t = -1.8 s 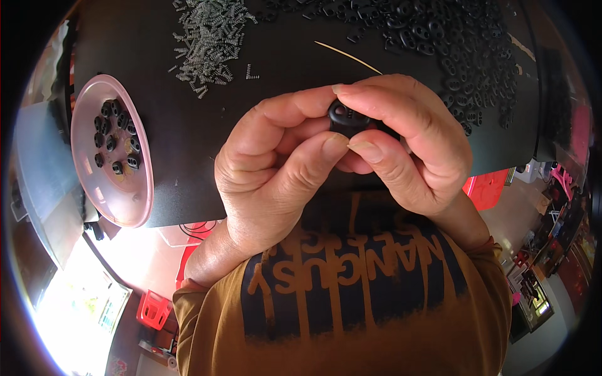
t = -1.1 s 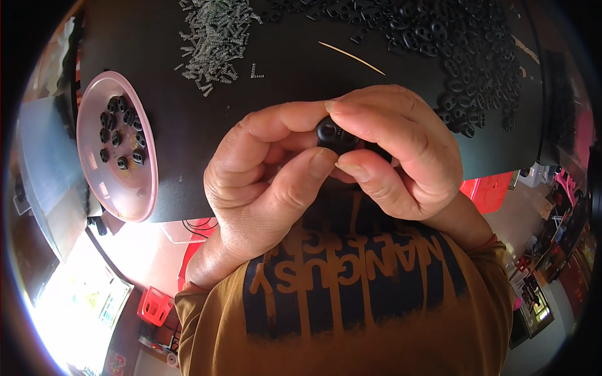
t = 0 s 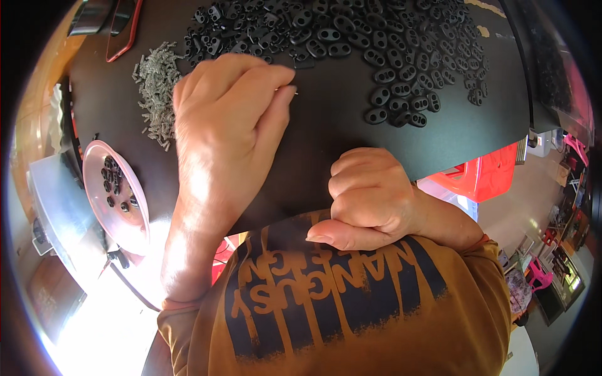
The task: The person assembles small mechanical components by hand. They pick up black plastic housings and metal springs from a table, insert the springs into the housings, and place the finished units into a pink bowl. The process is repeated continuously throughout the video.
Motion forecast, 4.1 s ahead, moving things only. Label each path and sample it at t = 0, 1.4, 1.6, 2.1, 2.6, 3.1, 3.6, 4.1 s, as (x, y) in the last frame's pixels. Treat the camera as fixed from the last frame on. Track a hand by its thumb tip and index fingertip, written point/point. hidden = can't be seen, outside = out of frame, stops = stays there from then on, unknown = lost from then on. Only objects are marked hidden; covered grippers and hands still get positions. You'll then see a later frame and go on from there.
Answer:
small black plastic plunger: hidden (277, 137) (273, 145) (220, 180) (215, 188) (206, 190) (198, 175) (200, 175)
small metal spring: (169, 146) (169, 146) (169, 146) (169, 146) (172, 146) (177, 157) (142, 204) (147, 200)
left hand: (278, 95)/(282, 77) (258, 135)/(264, 111) (262, 159)/(262, 132) (226, 191)/(213, 170) (220, 197)/(204, 179) (213, 197)/(198, 181) (192, 185)/(194, 163) (197, 184)/(193, 159)
right hand: (314, 237)/(364, 220) (303, 155)/(291, 131) (292, 159)/(285, 142) (240, 146)/(231, 136) (217, 125)/(221, 118) (229, 137)/(229, 131) (215, 176)/(206, 166) (223, 175)/(208, 168)

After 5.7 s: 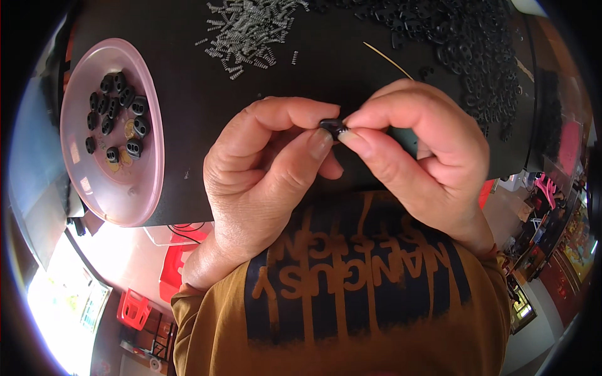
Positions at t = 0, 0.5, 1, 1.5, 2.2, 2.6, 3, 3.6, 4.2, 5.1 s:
small black plastic plunger: (330, 126) (301, 127) (354, 133) (378, 135) (356, 129) (389, 121) (381, 113) (375, 121) (386, 125) (376, 121)
small metal spring: (342, 129) (314, 130) (365, 133) (397, 140) (383, 136) (421, 132) (411, 122) (402, 128) (410, 131) (398, 125)
black oval plastic housing: hidden hidden (447, 122) (444, 125) (407, 137) (407, 127) (403, 121) (406, 121) (411, 118) (417, 114)
left hand: (318, 133)/(320, 110) (292, 126)/(294, 113) (338, 134)/(347, 122) (361, 141)/(363, 124) (355, 144)/(352, 116) (382, 135)/(376, 105) (375, 128)/(374, 98) (369, 129)/(370, 105) (380, 131)/(382, 113) (372, 133)/(369, 108)
right hand: (358, 145)/(357, 128) (397, 158)/(416, 148) (449, 134)/(458, 126) (448, 130)/(460, 127) (411, 155)/(415, 126) (420, 145)/(411, 108) (421, 134)/(406, 108) (425, 142)/(421, 123) (433, 122)/(409, 97) (435, 130)/(409, 82)

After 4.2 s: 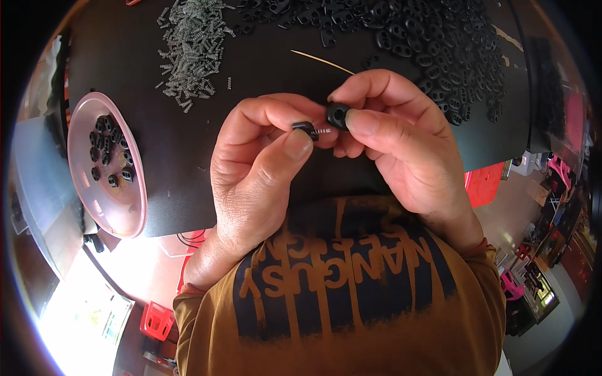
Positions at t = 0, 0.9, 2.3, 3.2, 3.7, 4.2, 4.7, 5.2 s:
small black plastic plunger: (304, 130) (299, 127) (314, 132) (322, 142) (320, 142) (321, 143) hidden hidden
small metal spring: (321, 132) (315, 128) (320, 116) (325, 127) (324, 127) (324, 128) hidden hidden
black oval plastic housing: (340, 116) (327, 111) (320, 115) (325, 130) (324, 129) (324, 129) (316, 132) hidden
left hand: (297, 137)/(298, 118) (296, 139)/(292, 116) (304, 152)/(294, 95) (318, 174)/(304, 118) (317, 179)/(309, 109) (309, 162)/(301, 101) (307, 153)/(299, 114) (95, 211)/(71, 212)
right hand: (364, 115)/(338, 94) (351, 124)/(314, 81) (337, 140)/(317, 96) (340, 154)/(316, 104) (340, 156)/(317, 101) (334, 161)/(321, 101) (327, 150)/(317, 110) (309, 190)/(295, 178)

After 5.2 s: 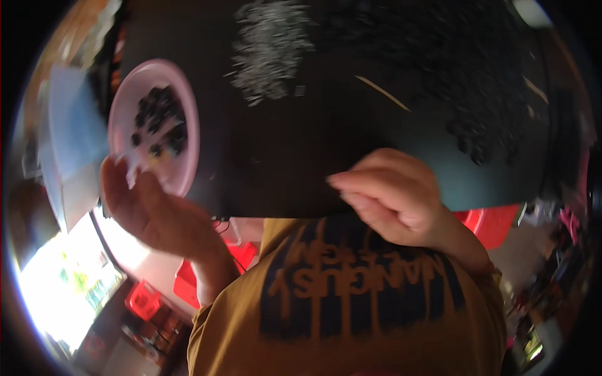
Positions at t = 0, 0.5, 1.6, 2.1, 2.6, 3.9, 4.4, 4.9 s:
small black plastic plunger: (416, 99) (416, 99) hidden hidden (296, 154) (287, 148) (292, 139) (295, 144)
small metal spring: (300, 90) (300, 90) (300, 90) (300, 90) (300, 90) hidden (283, 133) (288, 138)
left hand: (138, 169)/(109, 162) (377, 124)/(395, 111) (411, 126)/(431, 119) (375, 193)/(397, 188) (290, 168)/(279, 153) (271, 149)/(265, 124) (273, 145)/(272, 123) (279, 150)/(275, 126)
right hand: (349, 195)/(342, 182) (365, 238)/(374, 227) (389, 215)/(394, 211) (404, 171)/(381, 182) (310, 158)/(305, 154) (325, 92)/(311, 84) (307, 135)/(296, 117) (312, 141)/(299, 129)

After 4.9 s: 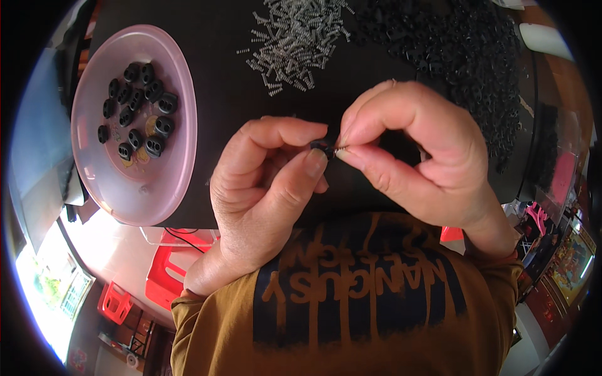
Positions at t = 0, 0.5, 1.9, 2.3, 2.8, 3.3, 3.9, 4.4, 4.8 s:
small black plastic plunger: (322, 149) hidden (338, 145) (340, 144) (338, 149) (345, 153) (348, 152) (454, 160) (454, 132)
small metal spring: (340, 149) hidden hidden hidden hidden (352, 156) (356, 157) (460, 169) (462, 141)
black oval plastic housing: hidden hidden hidden hidden hidden (476, 96) (485, 104) (495, 131) (478, 135)
left hand: (314, 159)/(313, 129) (307, 152)/(308, 138) (336, 150)/(342, 134) (338, 152)/(341, 135) (333, 154)/(336, 138) (338, 160)/(346, 144) (342, 158)/(349, 138) (437, 167)/(466, 136) (446, 132)/(457, 109)
right hand: (359, 153)/(361, 142) (356, 167)/(367, 162) (383, 168)/(397, 169) (381, 164)/(398, 167) (381, 177)/(400, 167) (476, 101)/(486, 102) (483, 115)/(489, 104) (510, 134)/(498, 117) (488, 143)/(487, 126)

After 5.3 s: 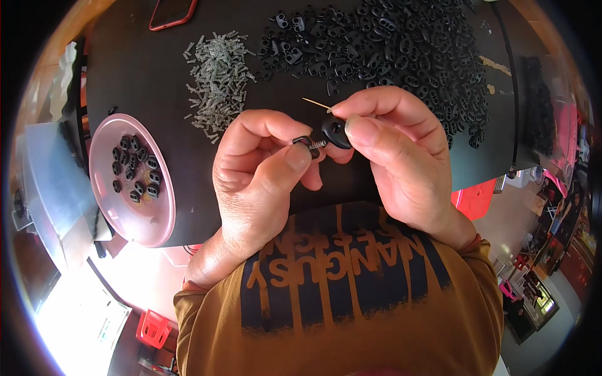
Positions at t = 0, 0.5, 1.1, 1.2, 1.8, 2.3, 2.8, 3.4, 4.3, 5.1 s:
small black plastic plunger: (305, 146) (299, 147) (306, 144) (306, 144) (309, 141) (318, 137) (321, 142) hidden hidden (340, 156)
black oval plastic housing: (338, 133) (321, 139) (341, 123) (341, 122) (334, 130) (333, 127) (332, 134) (314, 129) (323, 139) (337, 140)
left hand: (301, 151)/(297, 129) (295, 154)/(293, 130) (299, 150)/(298, 127) (299, 149)/(298, 127) (306, 146)/(303, 126) (313, 148)/(313, 121) (317, 154)/(315, 119) (290, 142)/(287, 106) (298, 162)/(295, 119) (320, 176)/(312, 125)
right hand: (370, 130)/(342, 107) (346, 147)/(316, 125) (353, 139)/(331, 104) (352, 138)/(332, 101) (346, 143)/(337, 111) (345, 139)/(334, 111) (349, 141)/(333, 113) (331, 159)/(335, 106) (325, 170)/(346, 101) (338, 182)/(328, 105)

